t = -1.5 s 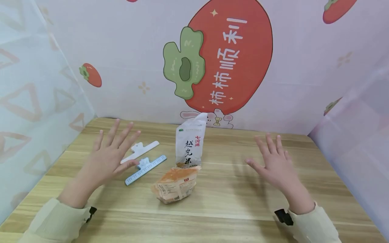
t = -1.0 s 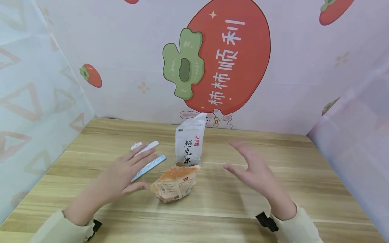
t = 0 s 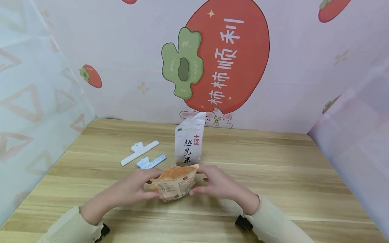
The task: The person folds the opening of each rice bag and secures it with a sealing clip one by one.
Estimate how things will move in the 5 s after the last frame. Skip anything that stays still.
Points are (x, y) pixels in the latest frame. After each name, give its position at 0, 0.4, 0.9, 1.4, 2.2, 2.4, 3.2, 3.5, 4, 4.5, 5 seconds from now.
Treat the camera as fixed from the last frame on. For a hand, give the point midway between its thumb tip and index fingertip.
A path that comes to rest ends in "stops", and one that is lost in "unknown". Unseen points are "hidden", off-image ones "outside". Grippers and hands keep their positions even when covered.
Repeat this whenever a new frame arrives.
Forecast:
orange rice bag: (176, 183) (176, 183) (182, 184) (193, 185) (214, 188) (216, 189) (214, 191) (213, 191) stops
left hand: (167, 187) (167, 189) (173, 191) (184, 191) (202, 195) (204, 196) (207, 188) (204, 185) (204, 181) (206, 177) (207, 185)
right hand: (187, 184) (186, 184) (191, 185) (202, 187) (223, 189) (224, 190) (215, 178) (212, 183) (212, 179) (213, 178) (212, 181)

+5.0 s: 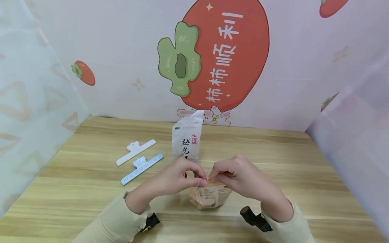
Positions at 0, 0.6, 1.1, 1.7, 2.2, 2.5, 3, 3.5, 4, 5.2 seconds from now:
left hand: (206, 186) (207, 186) (207, 186) (207, 188) (208, 188) (208, 192) (204, 196) (200, 192) (196, 187) (168, 178)

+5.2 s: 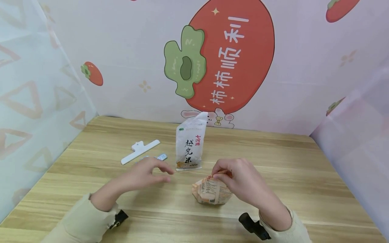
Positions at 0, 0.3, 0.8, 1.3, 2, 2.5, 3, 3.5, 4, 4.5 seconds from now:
blue sealing clip: (160, 158) (160, 158) (160, 158) (147, 169) (148, 169) (151, 171) (152, 172) (153, 170) (162, 172) (169, 183)
left hand: (171, 178) (151, 165) (142, 161) (142, 164) (142, 164) (146, 165) (150, 167) (148, 167) (157, 173) (166, 183)

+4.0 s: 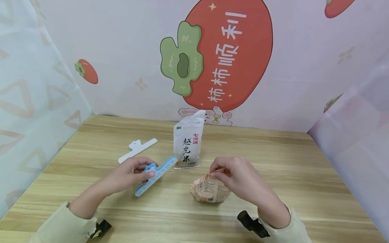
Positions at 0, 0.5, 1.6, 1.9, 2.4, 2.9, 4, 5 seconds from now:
blue sealing clip: (156, 175) (164, 186) (175, 192) (178, 192) (181, 188) (185, 186) (190, 184) (194, 184)
left hand: (155, 172) (163, 183) (173, 191) (175, 192) (179, 190) (182, 189) (188, 185) (191, 185)

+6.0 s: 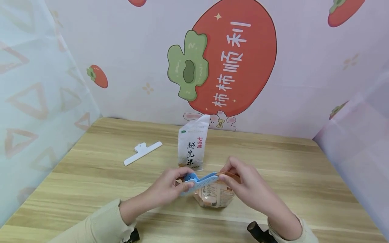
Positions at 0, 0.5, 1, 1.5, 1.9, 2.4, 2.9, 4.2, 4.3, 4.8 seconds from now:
blue sealing clip: (198, 184) (199, 184) (201, 185) (202, 184) (205, 184) (211, 181) (212, 180) stops
left hand: (196, 185) (196, 186) (199, 186) (198, 186) (201, 186) (206, 184) (208, 182) (210, 181) (210, 181) (199, 186)
right hand: (220, 179) (222, 179) (224, 181) (224, 181) (230, 184) (227, 185) (227, 183) (229, 181) (230, 182) (233, 187)

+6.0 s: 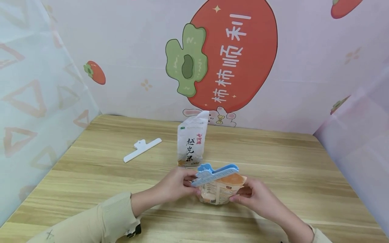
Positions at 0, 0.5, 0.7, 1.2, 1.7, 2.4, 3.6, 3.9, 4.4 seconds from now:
orange rice bag: (220, 188) (226, 183) (229, 180) (236, 176) (242, 170) (248, 163) (251, 154) stops
blue sealing clip: (215, 174) (220, 170) (223, 166) (231, 161) (239, 155) (246, 148) (250, 139) stops
left hand: (202, 189) (208, 183) (211, 181) (219, 176) (226, 172) (233, 163) (237, 153) stops
right hand: (229, 193) (235, 190) (237, 186) (244, 181) (251, 177) (256, 168) (260, 157) (260, 156) (264, 159)

